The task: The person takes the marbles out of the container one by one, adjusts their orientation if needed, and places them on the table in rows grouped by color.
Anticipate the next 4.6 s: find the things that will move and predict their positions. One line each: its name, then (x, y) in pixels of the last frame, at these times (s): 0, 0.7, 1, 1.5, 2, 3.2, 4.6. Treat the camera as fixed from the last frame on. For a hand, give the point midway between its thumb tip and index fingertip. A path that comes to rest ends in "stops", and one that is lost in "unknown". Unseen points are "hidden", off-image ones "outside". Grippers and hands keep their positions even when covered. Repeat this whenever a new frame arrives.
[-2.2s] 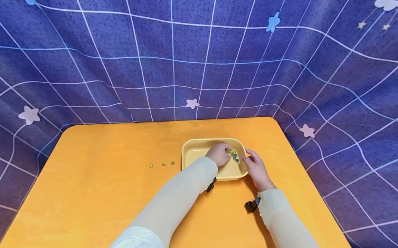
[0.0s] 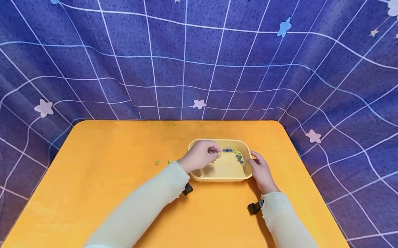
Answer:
yellow glass marble: (220, 153) (196, 154) (175, 157) (152, 156) (147, 158) (146, 163) hidden
left hand: (217, 154) (192, 155) (172, 157) (148, 155) (142, 157) (142, 163) (159, 157)

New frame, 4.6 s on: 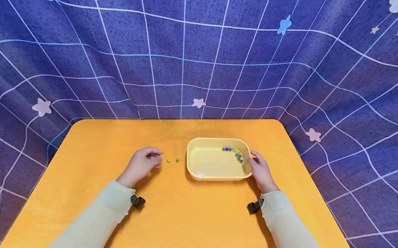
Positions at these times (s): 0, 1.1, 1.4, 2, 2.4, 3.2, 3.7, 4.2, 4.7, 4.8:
left hand: (158, 156) (221, 154) (233, 150) (238, 146) (236, 149) (237, 152) (236, 156) (239, 155) (242, 152) (242, 152)

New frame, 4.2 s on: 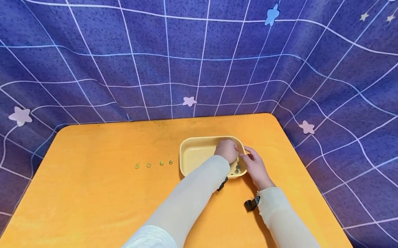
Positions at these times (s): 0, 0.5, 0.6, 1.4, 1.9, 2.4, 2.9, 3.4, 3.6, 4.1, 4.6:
yellow glass marble: hidden (240, 151) (240, 151) (211, 154) (178, 163) (134, 165) (117, 167) (122, 164) (124, 168) stops
left hand: (232, 153) (235, 150) (235, 150) (208, 154) (174, 163) (131, 165) (113, 166) (118, 164) (120, 166) stops

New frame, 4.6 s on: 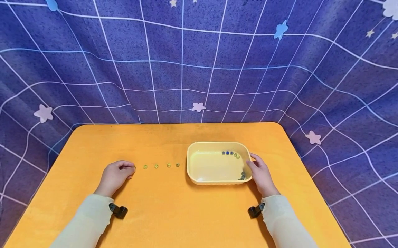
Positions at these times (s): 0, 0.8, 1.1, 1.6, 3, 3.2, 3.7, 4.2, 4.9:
left hand: (131, 167) (129, 165) (136, 162) (175, 165) (242, 160) (240, 156) (238, 156) (235, 157) (236, 160)

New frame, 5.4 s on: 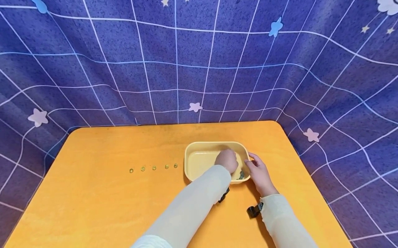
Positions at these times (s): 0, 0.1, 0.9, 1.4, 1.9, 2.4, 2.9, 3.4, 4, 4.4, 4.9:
yellow glass marble: hidden hidden (239, 169) (225, 177) (195, 179) (160, 181) (126, 174) (121, 168) stops
left hand: (232, 159) (232, 159) (236, 167) (223, 178) (192, 180) (157, 181) (122, 173) (116, 167) stops

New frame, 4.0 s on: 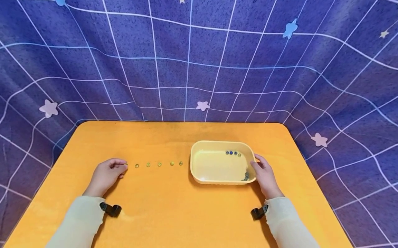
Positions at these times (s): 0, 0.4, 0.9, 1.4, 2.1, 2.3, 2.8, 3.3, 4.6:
left hand: (123, 164) (123, 164) (123, 164) (124, 164) (124, 163) (124, 163) (128, 157) (190, 165) (241, 151)

